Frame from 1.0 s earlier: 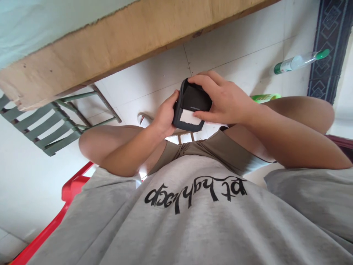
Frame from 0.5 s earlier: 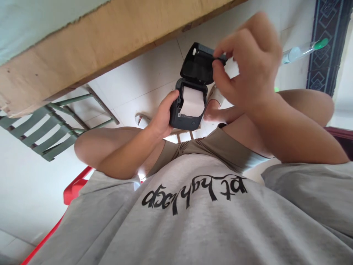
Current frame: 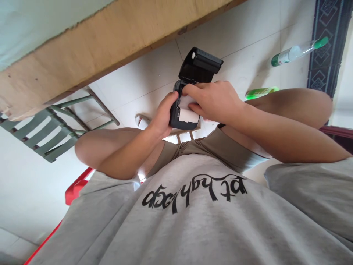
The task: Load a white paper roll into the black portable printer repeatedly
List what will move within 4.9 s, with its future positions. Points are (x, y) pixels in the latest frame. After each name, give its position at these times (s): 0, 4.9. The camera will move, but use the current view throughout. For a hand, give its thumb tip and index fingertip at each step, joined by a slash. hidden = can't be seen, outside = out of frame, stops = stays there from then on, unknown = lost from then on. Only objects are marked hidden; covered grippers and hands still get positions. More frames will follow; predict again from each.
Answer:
left hand: (175, 84)/(181, 96) (164, 83)/(178, 95)

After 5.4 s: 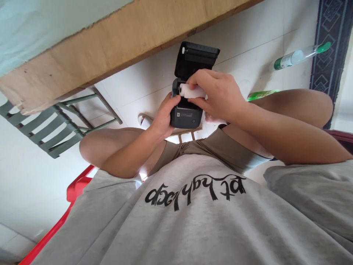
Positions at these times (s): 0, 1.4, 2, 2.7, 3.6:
white paper roll: (192, 91) (192, 106) (189, 117) (186, 115) (192, 99)
left hand: (181, 91)/(182, 96) (194, 109)/(186, 96) (187, 96)/(187, 94) (172, 88)/(187, 93) (182, 85)/(188, 97)
right hand: (187, 100)/(188, 90) (217, 66)/(217, 64) (190, 106)/(187, 79) (191, 111)/(182, 80) (199, 90)/(196, 97)

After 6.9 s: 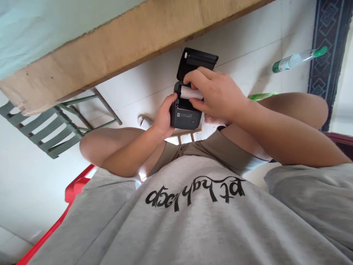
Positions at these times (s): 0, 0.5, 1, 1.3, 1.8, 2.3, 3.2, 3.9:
black portable printer: (187, 103) (184, 96) (191, 96) (190, 101) (185, 100) (182, 96) (188, 98) (188, 96)
white paper roll: (190, 93) (182, 102) (191, 106) (192, 114) (185, 116) (183, 109) (189, 100) (187, 103)
left hand: (178, 90)/(184, 98) (177, 90)/(180, 98) (193, 107)/(185, 97) (193, 106)/(184, 96) (184, 96)/(182, 92) (162, 81)/(176, 86) (168, 86)/(183, 92) (171, 86)/(183, 94)
right hand: (194, 98)/(183, 85) (186, 109)/(187, 110) (215, 69)/(230, 63) (204, 81)/(204, 71) (186, 103)/(180, 77) (190, 87)/(185, 69) (198, 85)/(189, 70) (191, 100)/(187, 95)

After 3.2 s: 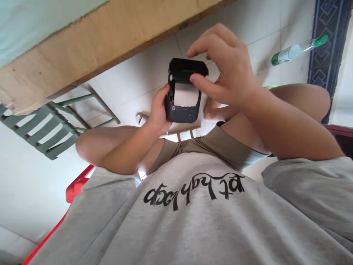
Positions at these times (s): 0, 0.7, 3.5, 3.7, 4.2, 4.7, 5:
black portable printer: (185, 92) (185, 91) (175, 97) (178, 97) stops
white paper roll: (186, 95) (185, 98) (182, 93) (185, 93) (184, 85) (181, 88) (179, 90)
left hand: (164, 81)/(179, 86) (167, 80)/(179, 89) (160, 85)/(174, 97) (159, 78)/(176, 100) (166, 77)/(179, 92) (161, 77)/(176, 92) (161, 78)/(175, 90)
right hand: (194, 77)/(184, 62) (188, 95)/(184, 90) (180, 104)/(176, 93) (184, 101)/(179, 91) (187, 92)/(185, 81) (187, 91)/(183, 86) (186, 87)/(183, 88)

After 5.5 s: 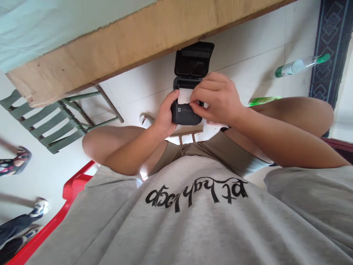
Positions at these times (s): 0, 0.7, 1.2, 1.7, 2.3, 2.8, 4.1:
black portable printer: (188, 94) (198, 95) (193, 100) (190, 99) (191, 99) stops
white paper roll: (185, 96) (197, 105) (191, 114) (189, 112) (190, 113) (190, 111) (193, 99)
left hand: (173, 81)/(184, 96) (200, 107)/(191, 95) (191, 92)/(190, 92) (188, 92)/(186, 92) (171, 82)/(190, 87) (170, 84)/(187, 88) (179, 83)/(189, 94)
right hand: (189, 102)/(192, 104) (215, 72)/(217, 56) (192, 100)/(193, 73) stops

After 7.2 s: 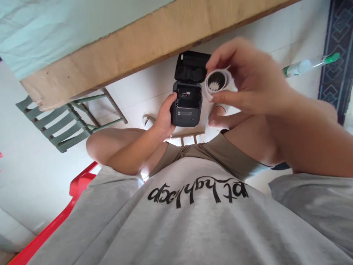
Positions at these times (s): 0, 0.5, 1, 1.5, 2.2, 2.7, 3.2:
black portable printer: (188, 97) (197, 101) (195, 99) (191, 96) (198, 104) (192, 103) (188, 100)
white paper roll: (217, 83) (207, 93) (201, 88) (188, 98) (197, 117) (190, 118) (186, 116)
left hand: (174, 86)/(184, 96) (188, 85)/(195, 95) (179, 80)/(192, 94) (180, 86)/(187, 97) (200, 113)/(191, 100) (191, 95)/(190, 95) (185, 94)/(186, 92)
right hand: (209, 100)/(201, 78) (209, 100)/(207, 91) (198, 97)/(203, 89) (193, 107)/(196, 108) (230, 56)/(217, 65) (193, 105)/(188, 81) (186, 103)/(183, 75)

